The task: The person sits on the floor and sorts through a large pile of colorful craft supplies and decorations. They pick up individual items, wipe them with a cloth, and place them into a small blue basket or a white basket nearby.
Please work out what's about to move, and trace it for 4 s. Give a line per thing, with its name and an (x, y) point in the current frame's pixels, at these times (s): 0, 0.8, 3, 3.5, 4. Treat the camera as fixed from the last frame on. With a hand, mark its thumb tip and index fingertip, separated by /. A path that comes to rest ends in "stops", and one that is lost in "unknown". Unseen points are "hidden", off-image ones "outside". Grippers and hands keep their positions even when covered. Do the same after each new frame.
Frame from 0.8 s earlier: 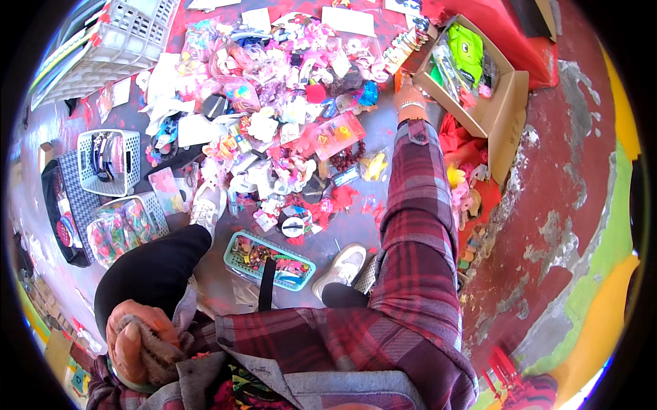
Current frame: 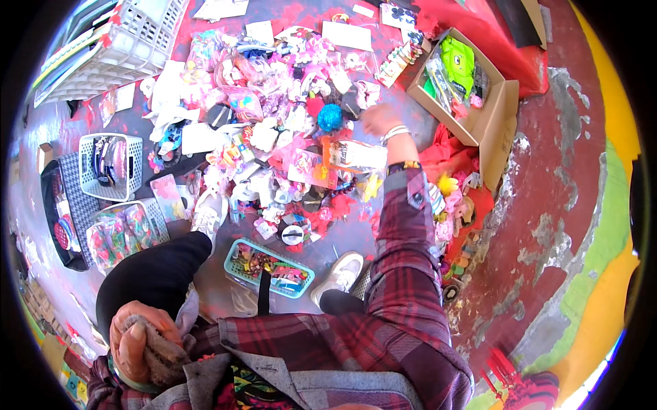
gray-brown wiping cloth: (162, 354) (157, 365) (238, 373) (235, 382) (218, 371)
long white hair clip card: (398, 63) (394, 91) (281, 361) (274, 372) (248, 350)
bunch of red and green hair clips: hidden hidden (282, 375) (279, 387) (311, 381)
left hand: (134, 326)/(156, 327) (132, 348)/(150, 333) (269, 377)/(275, 363) (268, 387)/(274, 374) (238, 373)/(246, 360)
right hand: (360, 114)/(364, 116) (423, 104)/(417, 103) (318, 388)/(315, 385) (285, 391)/(283, 386) (316, 378)/(309, 374)

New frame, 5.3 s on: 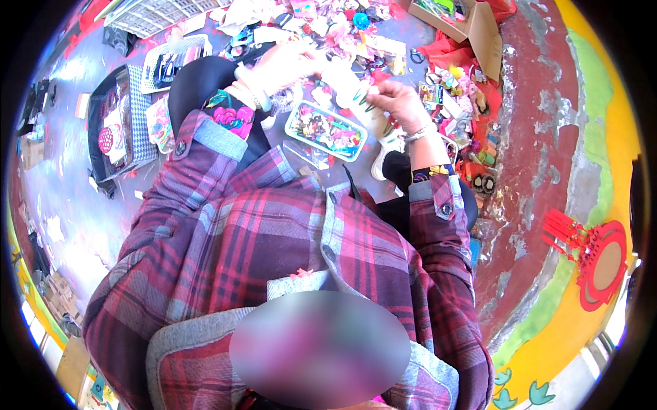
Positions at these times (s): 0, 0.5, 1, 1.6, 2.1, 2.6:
gray-brown wiping cloth: (281, 100) (321, 120) (302, 97) (316, 120) (316, 107) hidden
long white hair clip card: (349, 88) (356, 91) (336, 63) (355, 60) (344, 60) (313, 43)
bunch of red and green hair clips: (388, 119) (387, 110) (387, 101) (380, 105) (374, 108) (352, 134)
left hand: (326, 69)/(320, 70) (350, 77)/(358, 73) (320, 46)/(332, 44) (355, 79)/(363, 78) (337, 59)/(344, 59) (299, 45)/(307, 40)
right hand: (369, 99)/(370, 96) (372, 72)/(366, 76) (387, 81)/(382, 82) (375, 72)/(366, 73) (371, 81)/(368, 88) (347, 136)/(348, 126)

